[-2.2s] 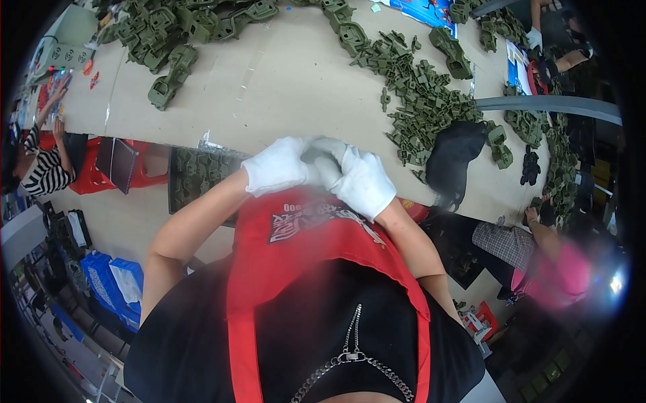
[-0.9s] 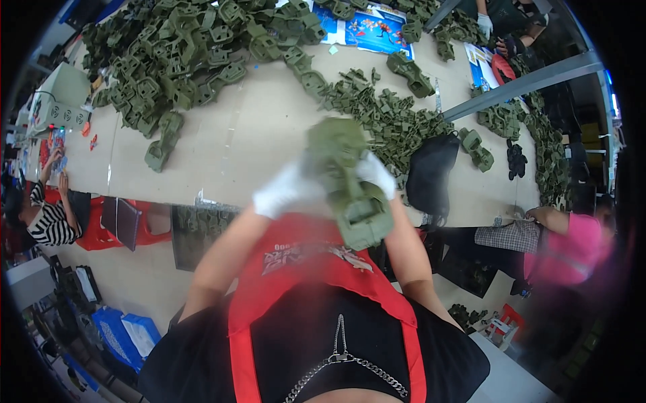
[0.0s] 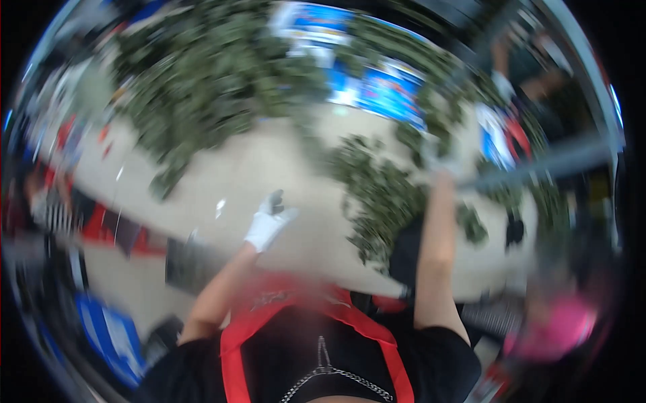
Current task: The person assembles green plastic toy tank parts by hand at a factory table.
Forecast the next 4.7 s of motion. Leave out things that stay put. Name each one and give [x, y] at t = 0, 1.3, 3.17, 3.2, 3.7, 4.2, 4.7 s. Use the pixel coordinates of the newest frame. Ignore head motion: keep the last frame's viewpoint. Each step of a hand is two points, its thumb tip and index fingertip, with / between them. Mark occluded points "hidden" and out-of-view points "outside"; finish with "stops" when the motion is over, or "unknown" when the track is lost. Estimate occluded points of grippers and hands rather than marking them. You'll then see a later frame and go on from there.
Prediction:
green toy body half shell with pegs: hidden [256, 222] [276, 251] [277, 250] [277, 238] stops
green toy body mating half shell: hidden [283, 218] [299, 200] stops
left hand: [290, 215]/[271, 195] [259, 241]/[252, 217] [291, 254]/[278, 222] [292, 253]/[279, 222] [289, 242]/[282, 217] [297, 234]/[282, 210] [295, 239]/[284, 213]
right hand: [407, 124]/[399, 119] [285, 235]/[285, 222] [290, 221]/[294, 221] [290, 222]/[294, 221] [292, 215]/[296, 213] stops

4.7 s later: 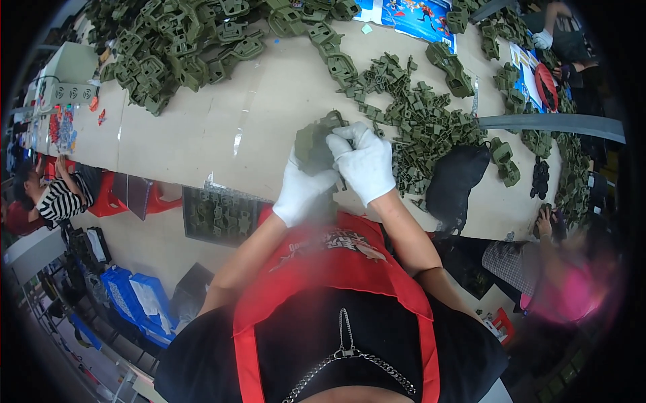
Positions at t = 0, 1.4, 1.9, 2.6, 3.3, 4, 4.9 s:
green toy body half shell with pegs: [319, 169] [299, 187] [296, 190] [297, 191] [305, 183] [304, 180] [277, 180]
green toy body mating half shell: [336, 121] [336, 121] [336, 121] [336, 121] [336, 121] hidden [334, 147]
left hand: [337, 170]/[322, 139] [308, 195]/[302, 170] [312, 203]/[309, 184] [311, 207]/[313, 191] [319, 185]/[315, 167] [319, 182]/[318, 165] [235, 172]/[274, 146]
right hand: [334, 140]/[338, 135] [341, 223]/[336, 207] [327, 220]/[334, 216] [327, 215]/[330, 210] [314, 155]/[320, 149] [305, 153]/[309, 141] [332, 147]/[342, 129]

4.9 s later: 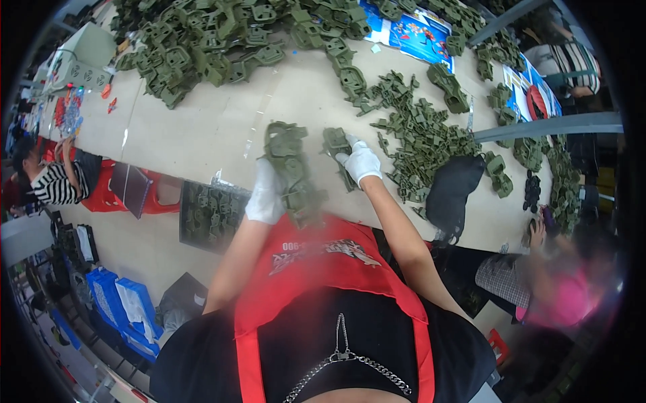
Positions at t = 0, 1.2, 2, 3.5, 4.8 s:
green toy body mating half shell: [340, 156] [317, 159] [360, 154] [347, 185] [315, 172]
left hand: [255, 158]/[290, 144] [269, 173]/[313, 125] [283, 149]/[300, 127] [301, 164]/[308, 145] [270, 178]/[310, 137]
right hand: [340, 155]/[349, 139] [330, 159]/[330, 135] [362, 137]/[363, 113] [348, 145]/[337, 138] [326, 164]/[325, 146]

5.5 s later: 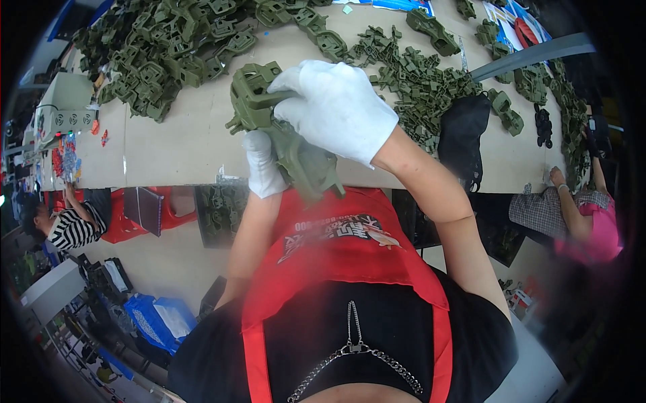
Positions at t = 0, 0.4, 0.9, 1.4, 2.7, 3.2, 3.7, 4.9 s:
green toy body half shell with pegs: [281, 139] [279, 146] [276, 143] [264, 135] [340, 182] [327, 181] [342, 194] [376, 128]
green toy body mating half shell: [288, 129] [285, 136] [281, 136] [268, 126] [337, 172] [328, 175] [343, 188] [385, 127]
left hand: [251, 139]/[278, 91] [239, 150]/[268, 93] [244, 148]/[265, 97] [266, 128]/[268, 92] [322, 204]/[310, 164] [334, 191]/[325, 165] [331, 197]/[320, 171] [324, 125]/[322, 90]
right hand: [284, 108]/[281, 88] [281, 116]/[277, 100] [279, 119]/[275, 103] [317, 143]/[310, 123] [378, 142]/[371, 140] [323, 184]/[317, 164] [335, 220]/[322, 187] [386, 129]/[362, 97]

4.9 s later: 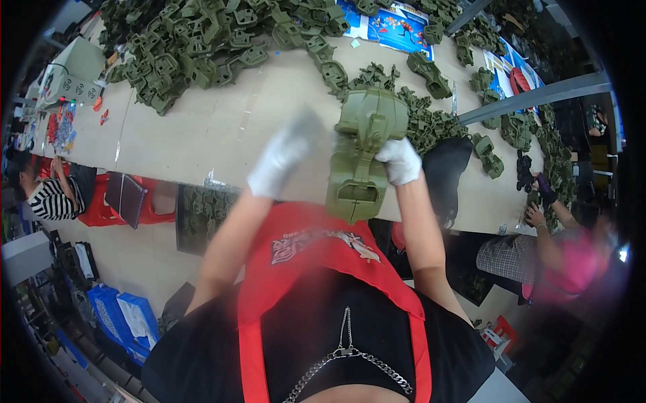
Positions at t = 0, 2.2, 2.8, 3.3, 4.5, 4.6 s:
green toy body half shell with pegs: [327, 63] [292, 108] [270, 149] [297, 139] [307, 139] [308, 138]
green toy body mating half shell: hidden hidden [303, 138] [331, 115] stops
left hand: [316, 145]/[319, 114] [305, 114]/[309, 110] [276, 173]/[284, 140] [301, 128]/[286, 100] [319, 141]/[305, 116] [318, 142]/[305, 117]
right hand: [371, 155]/[354, 125] [321, 127]/[328, 98] [317, 148]/[321, 132] [346, 93]/[350, 88] [320, 113]/[327, 110] [322, 111]/[327, 110]

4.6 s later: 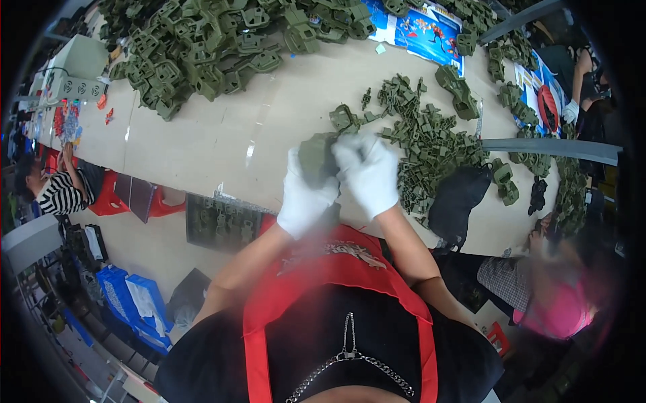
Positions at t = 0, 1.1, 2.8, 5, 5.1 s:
green toy body half shell with pegs: [320, 174] [291, 196] [276, 187] [337, 253] [338, 253]
green toy body mating half shell: [348, 122] [348, 122] [316, 139] [343, 238] [344, 239]
left hand: [331, 177]/[319, 150] [307, 202]/[310, 195] [258, 184]/[279, 172] [336, 272]/[330, 230] [337, 271]/[330, 230]
right hand: [338, 147]/[343, 145] [334, 221]/[337, 211] [323, 158]/[337, 144] [344, 265]/[345, 222] [346, 263]/[346, 220]

